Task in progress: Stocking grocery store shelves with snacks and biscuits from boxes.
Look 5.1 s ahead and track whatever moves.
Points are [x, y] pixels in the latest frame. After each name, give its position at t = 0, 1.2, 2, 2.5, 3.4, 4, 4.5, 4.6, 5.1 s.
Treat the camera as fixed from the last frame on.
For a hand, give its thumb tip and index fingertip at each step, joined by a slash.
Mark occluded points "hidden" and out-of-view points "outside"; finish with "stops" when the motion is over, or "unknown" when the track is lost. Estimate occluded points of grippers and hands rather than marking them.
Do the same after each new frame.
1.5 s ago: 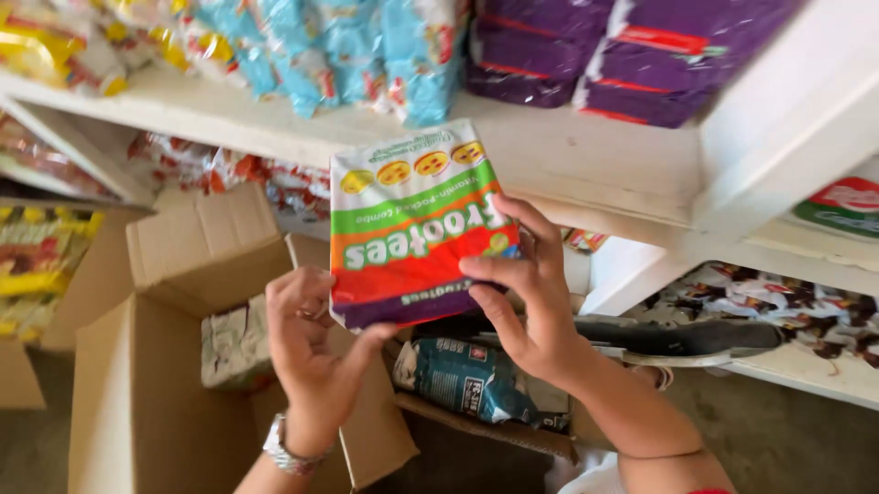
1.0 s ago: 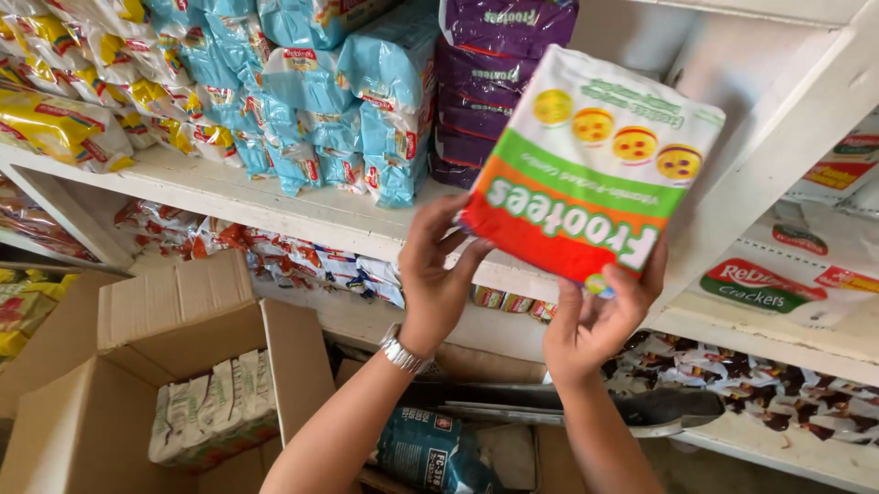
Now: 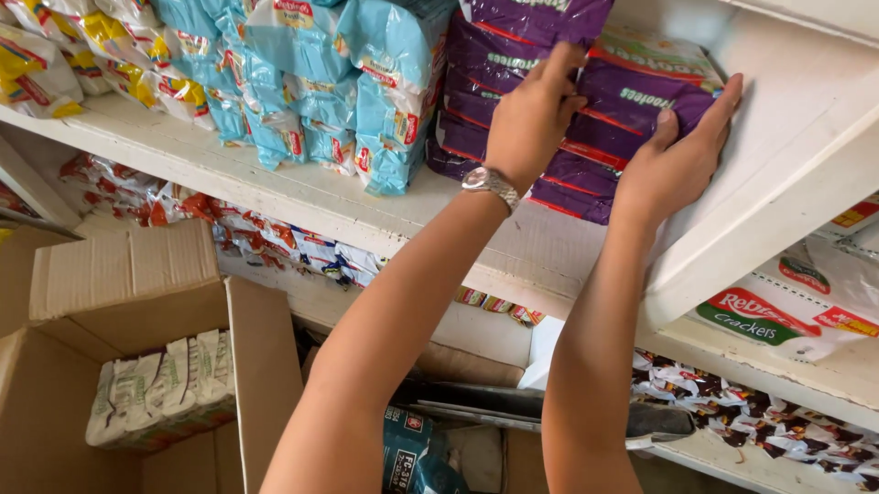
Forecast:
Frootees biscuit pack: [646, 89] hidden hidden [631, 129] stops
Frootees biscuit pack: [209, 373] [174, 373] [159, 437] [263, 371] [525, 239] [669, 82] [653, 69] [650, 71] hidden
left hand: [580, 94]/[574, 63] [200, 404]/[202, 388] [165, 379]/[158, 371] [248, 401]/[190, 312] [449, 298]/[429, 238] [582, 99]/[576, 58] [601, 70]/[589, 49] [606, 69]/[594, 53] [406, 237]/[402, 216]
right hand: [665, 117]/[744, 77] [225, 458]/[209, 444] [224, 434]/[222, 372] [347, 356]/[359, 303] [567, 320]/[607, 277] [699, 118]/[755, 92] [670, 131]/[724, 60] [678, 124]/[724, 61] [511, 225]/[539, 187]

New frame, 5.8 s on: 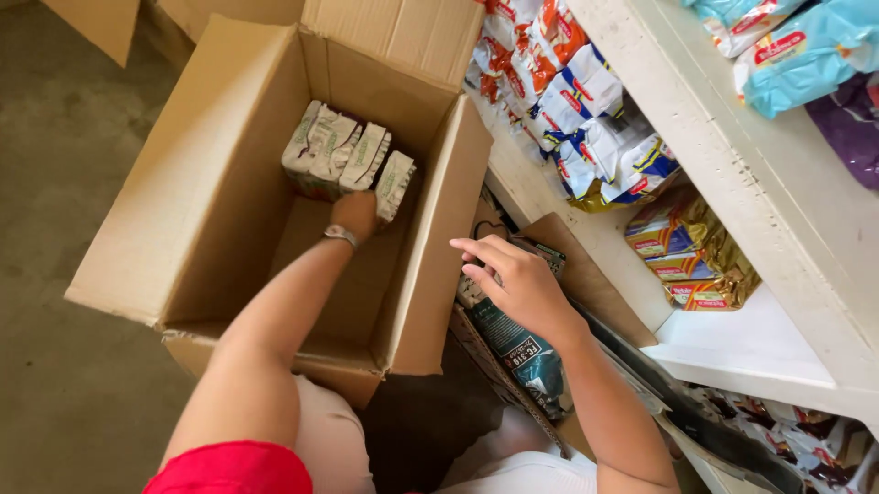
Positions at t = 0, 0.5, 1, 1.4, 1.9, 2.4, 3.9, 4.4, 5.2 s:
Frootees biscuit pack: [393, 185] [413, 209] [670, 194] outside outside outside outside stops
Frootees biscuit pack: [363, 158] [363, 158] [363, 158] [363, 158] [363, 158] [363, 158] [363, 158] [368, 153] [544, 152]
left hand: [384, 218]/[368, 210] [443, 174]/[431, 181] [621, 255]/[603, 134] [824, 351]/[868, 173] outside [870, 290]/[877, 209] [603, 254]/[623, 234] [372, 188]/[353, 164] [481, 139]/[472, 47]
right hand: [467, 271]/[455, 242] [428, 257]/[496, 168] [734, 235]/[711, 197] outside outside outside [863, 348]/outside [550, 285]/[553, 259] [558, 271]/[542, 215]

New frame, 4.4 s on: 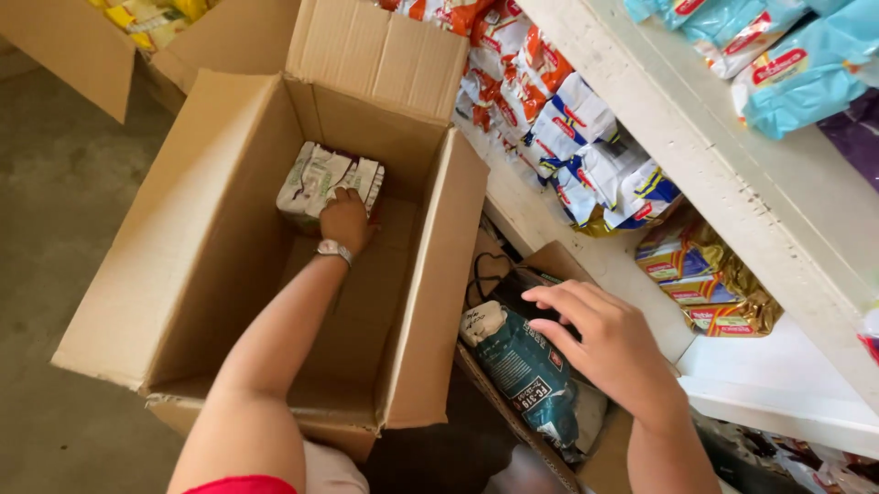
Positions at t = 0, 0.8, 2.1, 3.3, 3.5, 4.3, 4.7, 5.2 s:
Frootees biscuit pack: [363, 185] [515, 188] outside hidden hidden outside stops
Frootees biscuit pack: [327, 178] [327, 178] [327, 178] [347, 182] [349, 184] [402, 197] [543, 203] outside
left hand: [368, 220]/[349, 197] [445, 186]/[430, 95] outside [361, 194]/[350, 175] [350, 217]/[325, 188] [427, 179]/[409, 179] [604, 225]/[580, 212] [778, 341]/[838, 264]
right hand: [536, 323]/[537, 296] [543, 308]/[528, 247] outside [504, 333]/[495, 315] [499, 329]/[488, 310] [457, 338]/[494, 259] [586, 286]/[686, 233] outside

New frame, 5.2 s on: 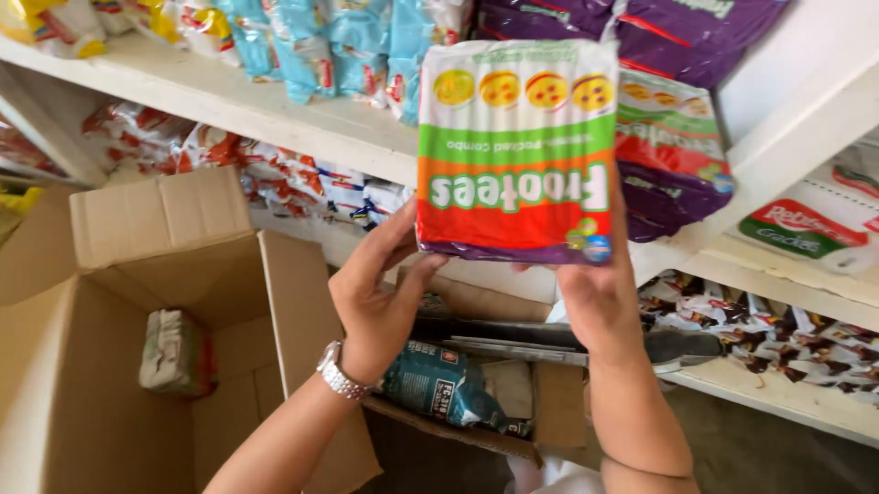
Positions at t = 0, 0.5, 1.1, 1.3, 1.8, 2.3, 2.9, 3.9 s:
Frootees biscuit pack: [518, 151] [683, 128] [729, 91] [720, 91] hidden hidden [743, 135] [743, 135]
Frootees biscuit pack: [174, 353] [174, 353] [174, 353] [174, 353] [174, 353] [188, 339] [146, 306] [442, 244]
left hand: [441, 263]/[413, 203] [573, 204]/[562, 143] [630, 144]/[632, 91] [613, 153]/[612, 104] [181, 312]/[170, 306] [192, 357]/[165, 349] [178, 310]/[32, 263] [443, 340]/[337, 237]
right hand: [564, 260]/[598, 161] [712, 207]/[733, 184] [738, 164]/[827, 141] [740, 172]/[815, 147] [577, 302]/[590, 279] [327, 336]/[308, 328] [217, 406]/[180, 373] [525, 295]/[516, 186]

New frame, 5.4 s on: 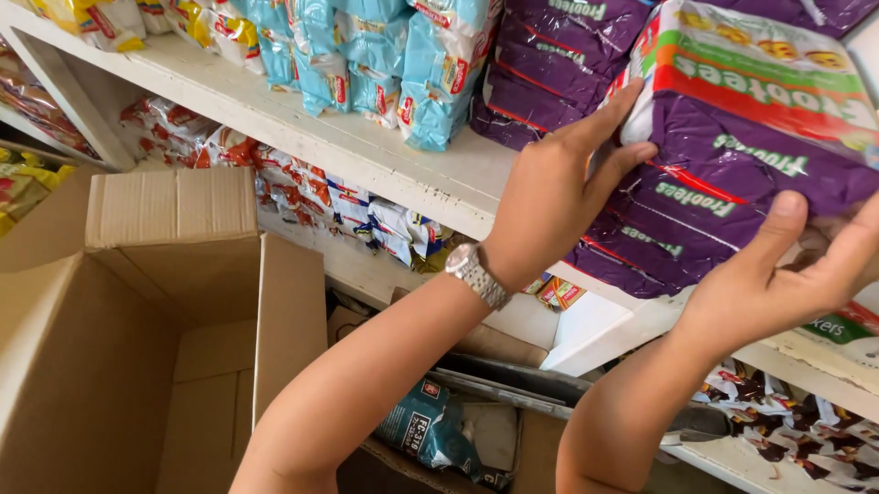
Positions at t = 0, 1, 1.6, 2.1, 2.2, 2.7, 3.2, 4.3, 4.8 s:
Frootees biscuit pack: [755, 110] [710, 125] [710, 125] [710, 125] [710, 125] [710, 125] [710, 125] hidden hidden
open brown cardboard box: [158, 364] [134, 390] [149, 365] [149, 365] [149, 365] [149, 365] [149, 365] [37, 467] outside
left hand: [648, 156]/[630, 86] [111, 330]/[115, 311] [98, 369]/[102, 340] [359, 332]/[373, 316] [408, 281]/[421, 267] [516, 188]/[524, 174] [484, 221]/[494, 200] unknown
right hand: [782, 208]/[864, 192] [275, 409]/[272, 361] [392, 287]/[385, 268] [552, 261]/[546, 235] [557, 265]/[547, 240] [550, 269]/[547, 262] [484, 284]/[480, 269] outside outside

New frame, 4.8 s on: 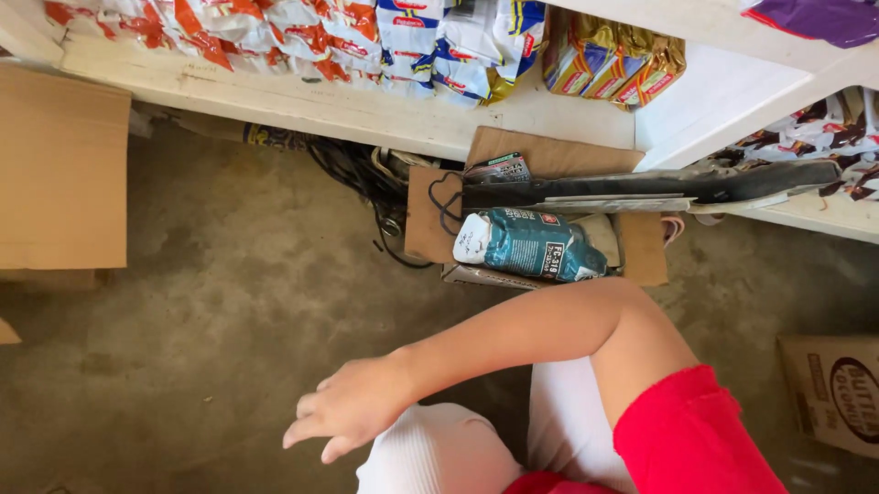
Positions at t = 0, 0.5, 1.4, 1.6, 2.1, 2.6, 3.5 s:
right hand: [333, 465]/[291, 445] [368, 340]/[344, 335] [214, 205]/[204, 202] [189, 212]/[172, 209] [93, 57]/[70, 36] outside outside

